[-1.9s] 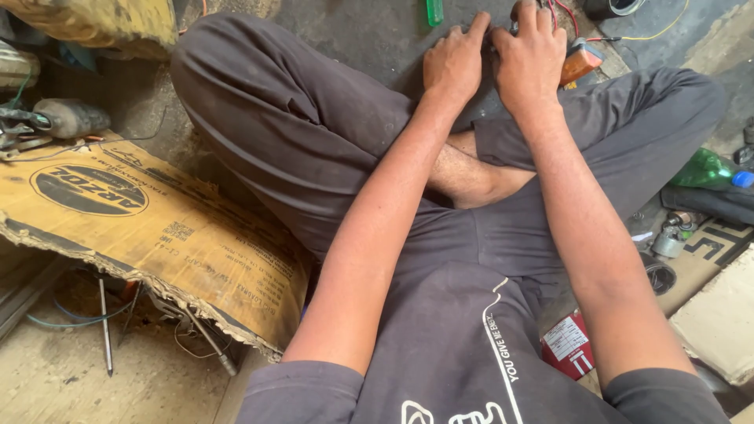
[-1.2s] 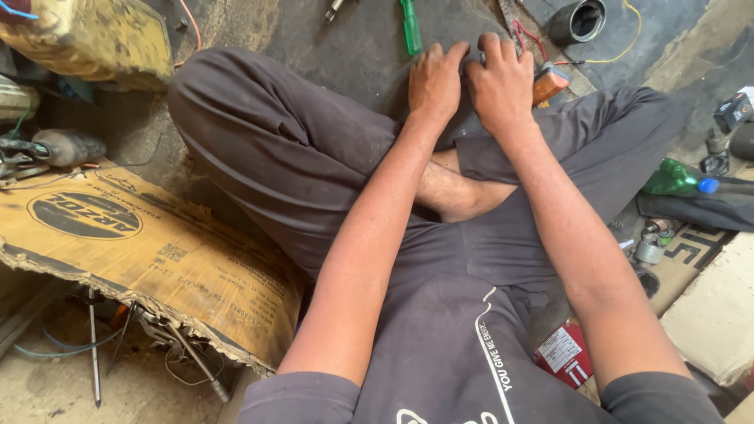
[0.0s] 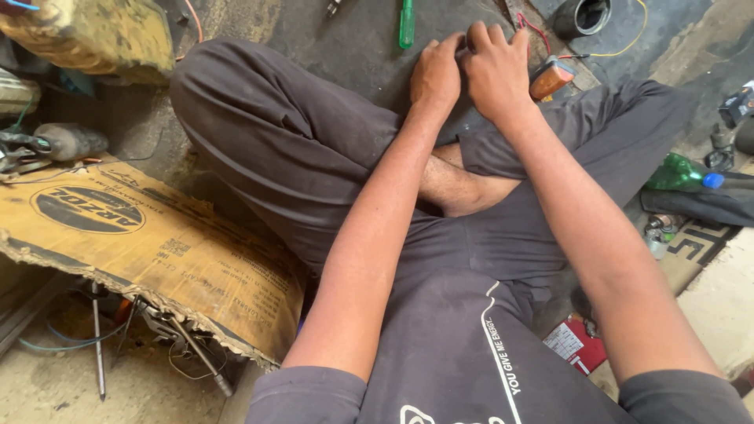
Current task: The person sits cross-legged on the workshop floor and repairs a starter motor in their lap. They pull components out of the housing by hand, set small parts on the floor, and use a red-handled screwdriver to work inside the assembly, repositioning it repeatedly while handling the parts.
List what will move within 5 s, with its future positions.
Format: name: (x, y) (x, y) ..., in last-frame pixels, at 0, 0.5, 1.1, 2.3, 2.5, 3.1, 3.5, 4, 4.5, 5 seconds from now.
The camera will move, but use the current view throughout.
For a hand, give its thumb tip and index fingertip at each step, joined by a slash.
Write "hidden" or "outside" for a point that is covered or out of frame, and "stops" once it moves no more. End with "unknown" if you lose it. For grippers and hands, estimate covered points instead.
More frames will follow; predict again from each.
round metal starter motor end cap with brushes: (467, 59) (470, 64) (514, 80) (453, 62) (457, 75) (495, 92) (502, 97) (518, 117) (533, 105) (523, 106)
left hand: (455, 44)/(463, 31) (458, 49)/(466, 33) (462, 64)/(460, 21) (466, 81)/(455, 22) (459, 94)/(453, 45) (503, 110)/(484, 79) (486, 84)/(487, 69) (506, 113)/(511, 104) (501, 111)/(502, 100) (489, 111)/(494, 105)
right hand: (469, 60)/(468, 57) (471, 70)/(473, 69) (504, 63)/(512, 51) (474, 64)/(477, 50) (470, 72)/(471, 56) (485, 93)/(489, 85) (512, 104)/(521, 92) (524, 114)/(535, 86) (507, 118)/(520, 108) (501, 119)/(509, 109)

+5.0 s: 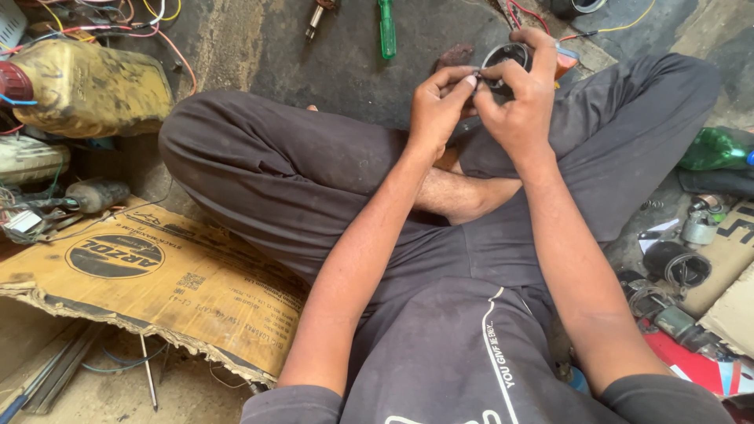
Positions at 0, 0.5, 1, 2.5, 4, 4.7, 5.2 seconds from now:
round metal starter motor end cap with brushes: (507, 67) (508, 67) (484, 62) (470, 65) (480, 67) (476, 66) (467, 75)
left hand: (471, 77)/(477, 70) (471, 77)/(475, 73) (443, 66)/(462, 43) (455, 60)/(467, 44) (460, 58)/(472, 38) (454, 60)/(465, 46) (444, 64)/(460, 42)
right hand: (483, 85)/(489, 73) (485, 84)/(490, 76) (472, 85)/(472, 73) (467, 86)/(472, 64) (474, 86)/(473, 72) (468, 82)/(471, 66) (464, 91)/(462, 73)

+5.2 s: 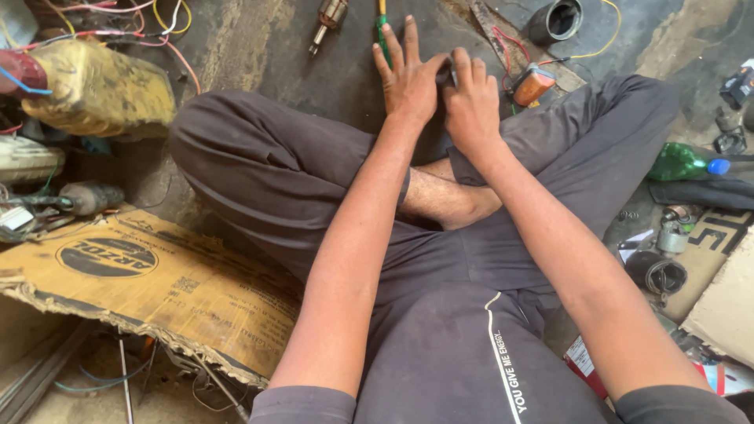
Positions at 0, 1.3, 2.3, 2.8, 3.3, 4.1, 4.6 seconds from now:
round metal starter motor end cap with brushes: (452, 78) (473, 74) (522, 86) (511, 82) (500, 93) (501, 86) (510, 96)
left hand: (430, 72)/(445, 52) (427, 79)/(442, 56) (491, 108)/(491, 90) (479, 99)/(479, 82) (471, 76)/(467, 76) (481, 96)/(484, 70) (490, 102)/(491, 67)
right hand: (450, 92)/(447, 76) (463, 93)/(463, 85) (503, 98)/(510, 87) (485, 100)/(494, 85) (488, 97)/(495, 88) (495, 96)/(514, 75) (501, 90)/(507, 80)

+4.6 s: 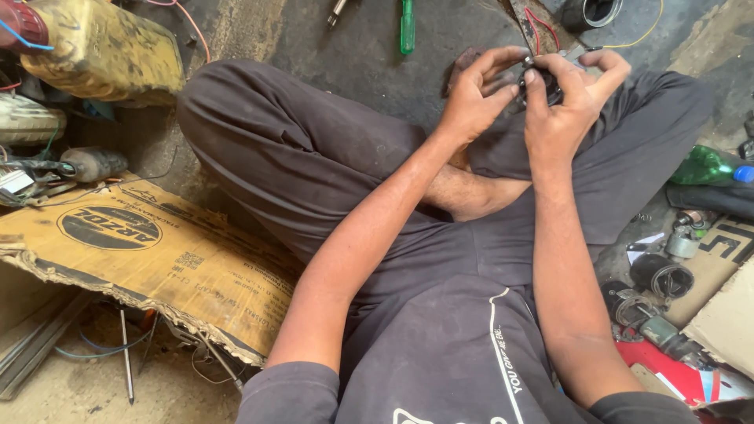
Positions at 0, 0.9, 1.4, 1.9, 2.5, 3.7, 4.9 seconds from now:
round metal starter motor end cap with brushes: (538, 85) (518, 79) (509, 97) (507, 103) (512, 94) (492, 75) (399, 90)
left hand: (516, 90)/(521, 52) (511, 85)/(517, 50) (498, 79)/(502, 50) (503, 84)/(503, 67) (503, 83)/(505, 75) (489, 77)/(492, 57) (421, 80)/(401, 60)
right hand: (531, 77)/(538, 68) (517, 87)/(533, 55) (528, 86)/(522, 73) (520, 87)/(516, 83) (518, 89)/(525, 81) (521, 72)/(520, 66) (472, 71)/(468, 53)

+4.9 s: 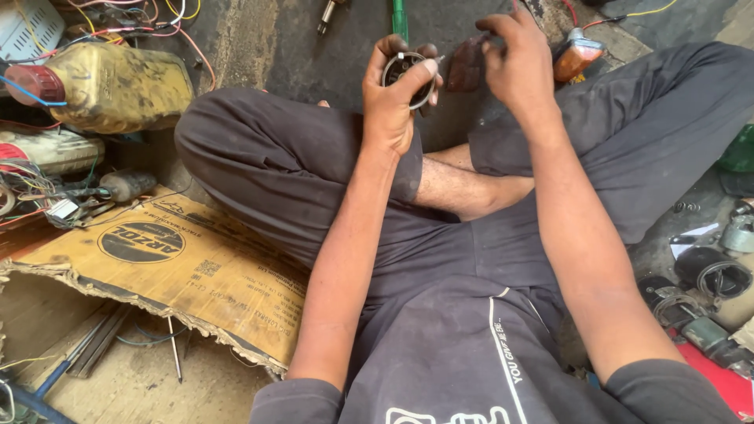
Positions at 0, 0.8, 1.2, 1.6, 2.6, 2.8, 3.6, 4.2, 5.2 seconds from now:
round metal starter motor end cap with brushes: (408, 80) (436, 71) (439, 67) (443, 66) (451, 75) (452, 78) (461, 83) (457, 88) (475, 92)
dark reddish piece of sandpaper: (467, 65) (467, 65) (494, 41) outside (530, 77) (491, 67) (502, 84) (505, 77) (501, 97)
left hand: (430, 67)/(408, 48) (456, 56)/(436, 37) (460, 54)/(439, 35) (466, 56)/(444, 35) (474, 66)/(453, 42) (475, 68)/(457, 43) (488, 77)/(466, 46) (483, 82)/(464, 55) (478, 84)/(483, 49)
right hand: (492, 48)/(486, 29) (515, 21)/(507, 1) (525, 21)/(530, 10) outside (568, 75)/(562, 67) (497, 79)/(503, 79) (503, 72)/(503, 53) (497, 78)/(499, 67) (505, 99)/(510, 79)

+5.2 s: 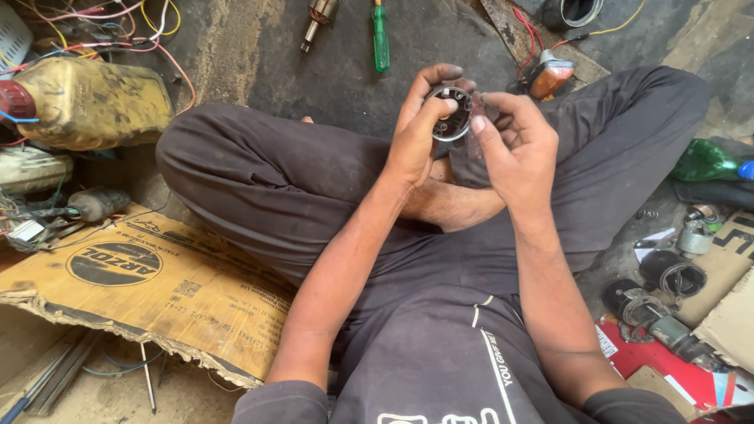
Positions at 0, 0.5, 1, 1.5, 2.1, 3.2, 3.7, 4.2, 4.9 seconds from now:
round metal starter motor end cap with brushes: (449, 113) (459, 111) (461, 122) (466, 124) (471, 124) (475, 128) (476, 116) (479, 117) (486, 127)
dark reddish piece of sandpaper: (476, 124) (519, 126) (511, 121) (508, 118) (529, 111) (503, 111) (502, 114) (503, 113) (555, 81)
left hand: (452, 105)/(455, 73) (467, 122)/(472, 78) (475, 117)/(469, 96) (483, 121)/(484, 101) (488, 116)/(488, 105) (486, 116)/(482, 105) (485, 112)/(481, 99) stops
right hand: (477, 120)/(482, 102) (529, 115)/(527, 82) (483, 112)/(489, 102) (497, 110)/(499, 109) (530, 106)/(555, 67) (507, 103)/(502, 107) (502, 111)/(502, 107) (502, 109)/(502, 112) (554, 74)/(556, 64)

